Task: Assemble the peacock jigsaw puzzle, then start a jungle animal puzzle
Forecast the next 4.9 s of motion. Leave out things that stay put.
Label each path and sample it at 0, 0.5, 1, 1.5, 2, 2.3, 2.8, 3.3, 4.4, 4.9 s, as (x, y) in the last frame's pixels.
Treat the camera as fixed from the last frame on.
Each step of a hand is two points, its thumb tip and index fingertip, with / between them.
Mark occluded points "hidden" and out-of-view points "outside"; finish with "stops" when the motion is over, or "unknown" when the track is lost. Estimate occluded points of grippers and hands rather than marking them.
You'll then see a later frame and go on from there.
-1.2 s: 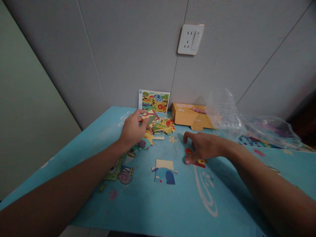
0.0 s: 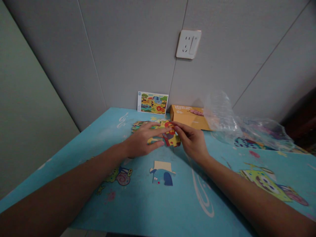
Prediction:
green foliage puzzle piece: hidden hidden hidden (166, 126) (172, 127) (172, 129) (169, 128) (165, 129) hidden hidden
yellow and green puzzle piece: hidden hidden hidden hidden hidden hidden hidden hidden (163, 127) (163, 133)
left hand: (161, 140)/(169, 127) (147, 122)/(147, 113) (151, 130)/(151, 120) (156, 142)/(158, 126) (155, 140)/(156, 127) (154, 140)/(156, 127) (154, 140)/(156, 127) (158, 139)/(158, 121) (152, 128)/(158, 123) (154, 132)/(164, 127)
right hand: (176, 128)/(171, 123) (173, 133)/(169, 126) (167, 136)/(166, 129) (171, 131)/(168, 128) (181, 126)/(176, 125) (181, 125)/(178, 126) (175, 128)/(174, 126) (172, 132)/(173, 131) (177, 133)/(178, 138) (168, 139)/(167, 136)

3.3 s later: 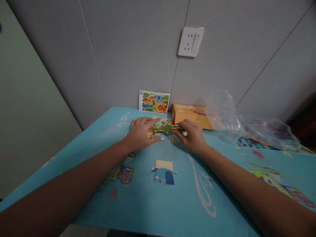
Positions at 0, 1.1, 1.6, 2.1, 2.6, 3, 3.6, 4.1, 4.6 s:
yellow and green puzzle piece: hidden (165, 126) (164, 133) hidden hidden hidden hidden hidden hidden
left hand: (160, 138)/(159, 120) (153, 127)/(160, 122) (156, 131)/(166, 126) (145, 126)/(147, 121) (152, 130)/(150, 121) (156, 139)/(153, 124) (154, 136)/(153, 123) stops
right hand: (174, 131)/(174, 131) (178, 132)/(180, 137) (169, 139)/(169, 135) (169, 136)/(169, 128) (169, 136)/(166, 128) (170, 134)/(172, 128) (176, 133)/(176, 131) (169, 139)/(170, 134) (165, 146)/(167, 135)

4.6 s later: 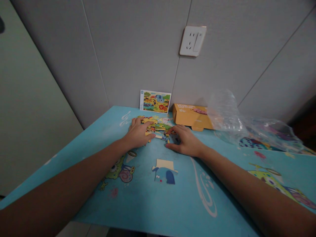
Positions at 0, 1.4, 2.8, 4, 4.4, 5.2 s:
blue elephant head puzzle piece with cream edge: (165, 171) (165, 171) (165, 171) (171, 166) (181, 163) (181, 164)
blue and yellow elephant body puzzle piece: hidden (169, 135) (169, 135) (163, 134) (164, 152) (162, 161)
blue elephant legs puzzle piece: (175, 137) hidden (180, 122) hidden (174, 136) (172, 137)
left hand: (154, 135)/(153, 122) (164, 141)/(162, 134) (160, 133)/(159, 133) (159, 129)/(157, 131) (163, 144)/(167, 142) (163, 176)/(171, 157)
right hand: (166, 145)/(168, 134) (172, 133)/(176, 126) (179, 127)/(183, 131) (169, 177)/(171, 157) (178, 171)/(179, 154) (172, 144)/(172, 134)

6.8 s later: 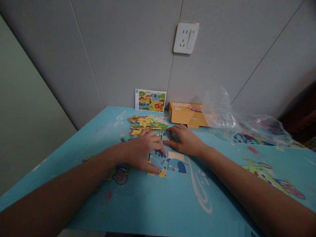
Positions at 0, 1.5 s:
blue elephant head puzzle piece with cream edge: (176, 163) (168, 154)
blue and yellow elephant body puzzle piece: (158, 163) (154, 157)
blue elephant legs puzzle piece: (168, 136) (175, 138)
left hand: (160, 175)/(164, 158) (165, 165)/(166, 154)
right hand: (165, 143)/(166, 132) (176, 140)/(175, 129)

